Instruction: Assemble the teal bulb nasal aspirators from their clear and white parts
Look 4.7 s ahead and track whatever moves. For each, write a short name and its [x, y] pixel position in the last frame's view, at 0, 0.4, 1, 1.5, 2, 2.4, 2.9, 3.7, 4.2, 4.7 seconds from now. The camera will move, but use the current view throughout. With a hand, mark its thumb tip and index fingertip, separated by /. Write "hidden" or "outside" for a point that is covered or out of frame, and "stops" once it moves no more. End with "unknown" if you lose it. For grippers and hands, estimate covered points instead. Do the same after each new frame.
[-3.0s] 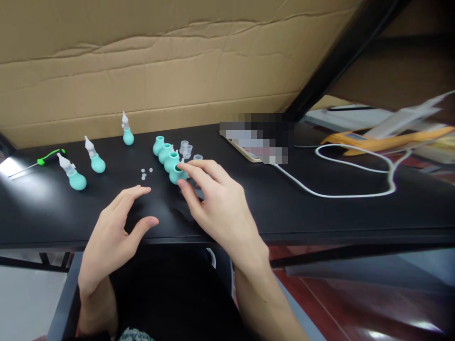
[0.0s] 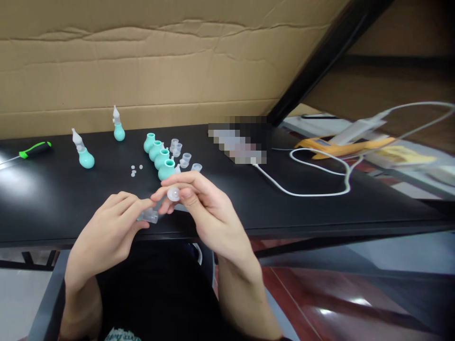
teal bulb aspirator with clear tube: [146, 216] [145, 220] [148, 214] [148, 217] [146, 215] [147, 225] [148, 223] [145, 217] [143, 219] [131, 215]
white cone nozzle tip: [173, 194] [160, 201] hidden hidden hidden hidden hidden hidden [146, 208] [145, 204]
left hand: [141, 217]/[155, 211] [161, 228]/[156, 210] [152, 211]/[147, 213] [162, 221]/[149, 212] [145, 206]/[146, 209] [148, 212]/[145, 218] [149, 212]/[145, 220] [145, 208]/[140, 223] [145, 210]/[144, 219] [145, 209]/[142, 210]
right hand: [173, 186]/[161, 192] [158, 193]/[158, 200] [151, 196]/[159, 212] [155, 190]/[165, 209] [148, 196]/[156, 210] [142, 211]/[164, 217] [151, 208]/[171, 219] [149, 198]/[162, 216] [148, 199]/[168, 222] [154, 200]/[153, 212]

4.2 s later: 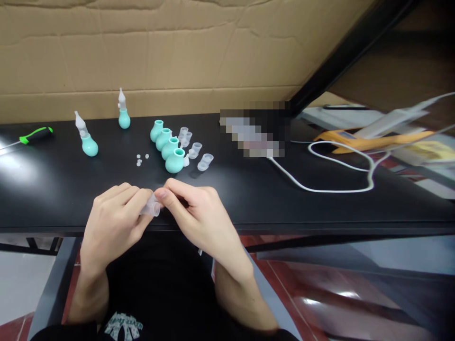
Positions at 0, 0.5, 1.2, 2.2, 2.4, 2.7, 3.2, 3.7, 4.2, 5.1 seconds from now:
teal bulb aspirator with clear tube: [149, 208] [137, 205] [139, 207] [136, 205] [137, 207] [139, 208] stops
right hand: [154, 188]/[175, 212] [161, 190]/[159, 202] [161, 194]/[155, 198] [158, 196]/[150, 207] [159, 195]/[150, 206] [159, 196]/[150, 205] [159, 197]/[152, 207] [162, 196]/[149, 204] stops

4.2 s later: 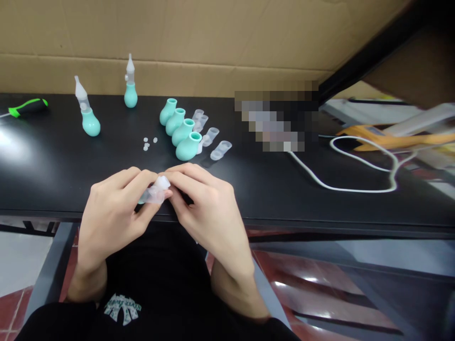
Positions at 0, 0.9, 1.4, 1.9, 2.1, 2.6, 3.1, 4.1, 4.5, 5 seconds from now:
right hand: [168, 183]/[156, 190] [167, 184]/[158, 190] [166, 185]/[162, 199] [166, 185]/[157, 196] [164, 185]/[155, 194] [166, 185]/[158, 198] stops

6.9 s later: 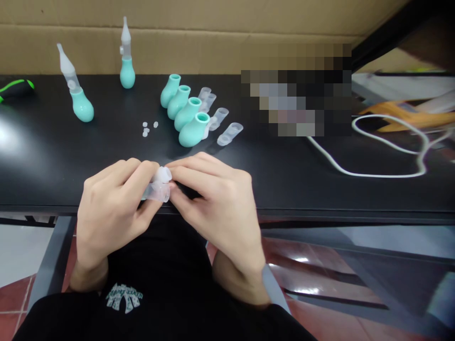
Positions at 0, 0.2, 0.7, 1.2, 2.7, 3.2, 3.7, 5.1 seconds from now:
right hand: [168, 176]/[159, 190] [168, 176]/[160, 192] [169, 176]/[159, 190] [170, 177]/[160, 191] [167, 176]/[159, 188] [169, 176]/[158, 189] [169, 176]/[158, 189] [168, 184]/[150, 186]

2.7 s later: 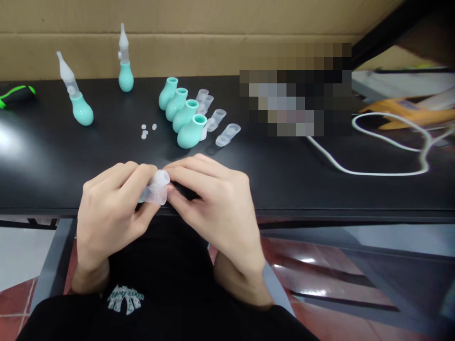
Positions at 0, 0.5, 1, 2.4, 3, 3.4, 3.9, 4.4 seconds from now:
teal bulb aspirator with clear tube: [149, 194] [150, 194] [150, 195] [142, 194] [131, 199] [133, 203] [106, 176] [128, 176]
white cone nozzle tip: [161, 177] [162, 177] [162, 178] [163, 185] [166, 175] [171, 182] [263, 132] [209, 142]
left hand: [160, 180]/[152, 189] [159, 180]/[151, 189] [159, 180]/[152, 190] [149, 182]/[153, 189] [152, 183]/[156, 182] [148, 185]/[155, 182] [125, 170]/[126, 161] [136, 175]/[145, 166]
right hand: [166, 178]/[158, 190] [168, 178]/[157, 191] [168, 178]/[157, 191] [166, 185]/[148, 188] [173, 175]/[164, 172] [155, 192]/[152, 174] [253, 130]/[255, 135] [212, 142]/[207, 149]

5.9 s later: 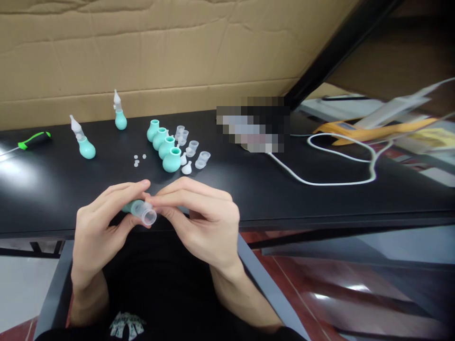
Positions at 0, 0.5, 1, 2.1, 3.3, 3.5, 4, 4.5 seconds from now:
left hand: [143, 208]/[151, 188] [137, 205]/[154, 188] [133, 204]/[147, 175] [129, 204]/[152, 175] [130, 208]/[158, 174] [130, 208]/[155, 173] [127, 208]/[153, 170] [126, 208]/[152, 168]
right hand: [154, 198]/[141, 213] [147, 206]/[140, 213] [146, 211]/[141, 217] [147, 208]/[146, 213] [149, 208]/[140, 216] [145, 212]/[140, 217] [147, 209]/[141, 217] [150, 205]/[142, 215]

